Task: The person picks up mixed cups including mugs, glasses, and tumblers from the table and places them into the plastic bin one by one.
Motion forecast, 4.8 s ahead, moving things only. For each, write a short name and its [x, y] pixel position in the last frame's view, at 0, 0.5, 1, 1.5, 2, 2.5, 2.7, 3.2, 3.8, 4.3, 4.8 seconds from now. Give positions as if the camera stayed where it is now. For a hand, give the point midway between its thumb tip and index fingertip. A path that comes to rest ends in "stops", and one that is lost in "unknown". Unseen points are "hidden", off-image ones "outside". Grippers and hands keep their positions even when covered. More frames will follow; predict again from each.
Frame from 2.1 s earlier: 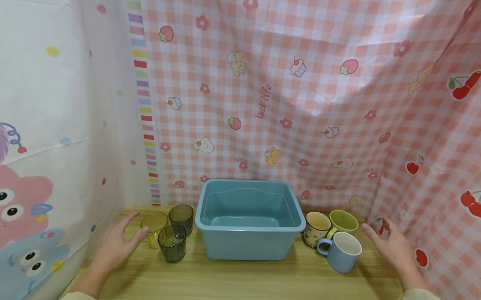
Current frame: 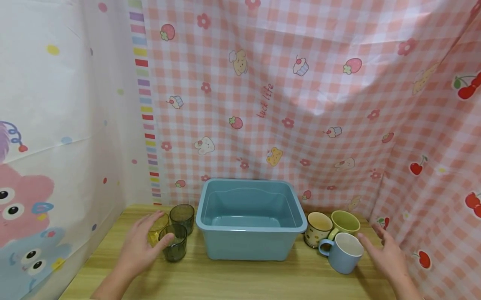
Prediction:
left hand: [171, 220] [178, 221] [184, 224] [191, 227] [194, 228] [197, 229] [198, 229] [202, 231] [203, 232] unknown
right hand: [361, 224] [360, 226] [356, 227] [352, 228] [349, 230] [348, 232] [346, 231] [340, 233] [326, 238] [315, 240] [313, 241]

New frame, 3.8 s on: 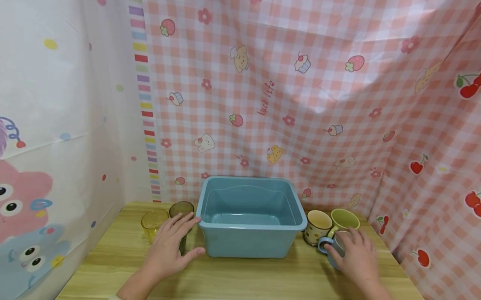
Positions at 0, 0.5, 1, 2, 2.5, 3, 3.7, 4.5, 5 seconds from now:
right hand: [325, 236] [315, 239] [313, 240] [340, 238] [346, 242] [346, 247] [345, 249] [350, 256] [348, 257]

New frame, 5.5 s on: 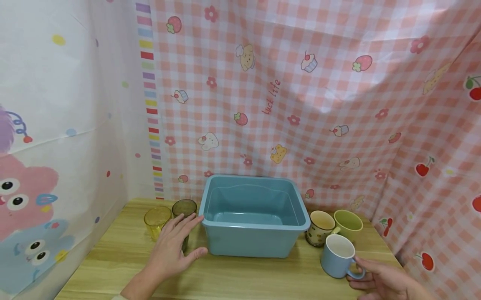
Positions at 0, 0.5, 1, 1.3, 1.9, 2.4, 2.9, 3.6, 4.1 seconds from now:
light blue mug with white interior: [337, 256] [336, 256] [339, 251] [338, 245] [338, 232] [338, 218] [334, 199] [313, 181] [299, 177]
right hand: [351, 260] [349, 260] [350, 257] [352, 253] [355, 239] [356, 227] [353, 208] [328, 189] [315, 185]

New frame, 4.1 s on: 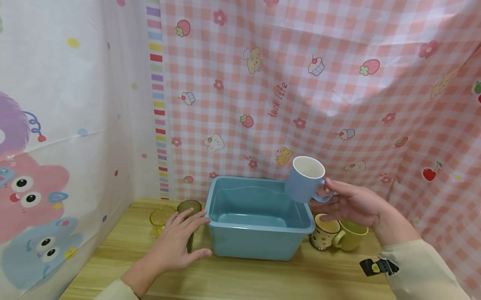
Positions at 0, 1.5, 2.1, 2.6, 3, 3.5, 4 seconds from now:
light blue mug with white interior: [305, 179] [268, 176] [253, 180] [243, 188] [237, 194] [233, 198] [231, 202]
right hand: [321, 187] [284, 179] [271, 183] [261, 188] [256, 193] [252, 197] [250, 200]

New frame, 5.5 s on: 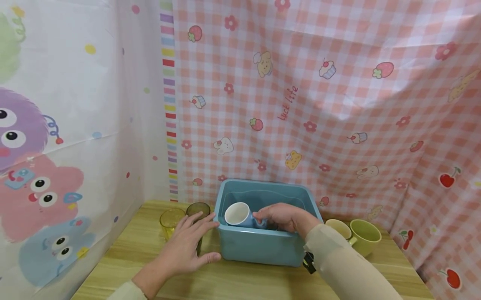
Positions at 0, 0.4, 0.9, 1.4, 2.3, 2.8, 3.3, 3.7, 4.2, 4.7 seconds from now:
light blue mug with white interior: [240, 217] [238, 221] [235, 223] stops
right hand: [255, 216] [252, 221] [247, 223] [246, 227] [256, 232] [251, 232] [251, 231] [250, 224] [254, 213] [259, 203]

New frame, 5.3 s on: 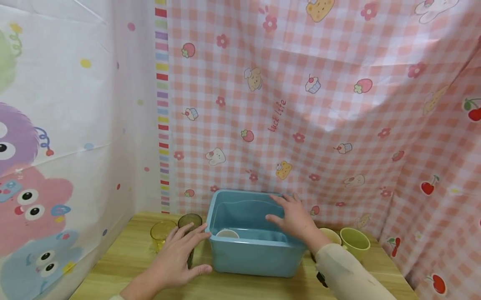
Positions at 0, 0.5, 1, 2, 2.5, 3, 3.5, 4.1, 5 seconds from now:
right hand: [266, 203] [282, 198] [304, 197] [343, 206] [355, 212] [357, 223] [348, 236] [345, 239] [351, 241]

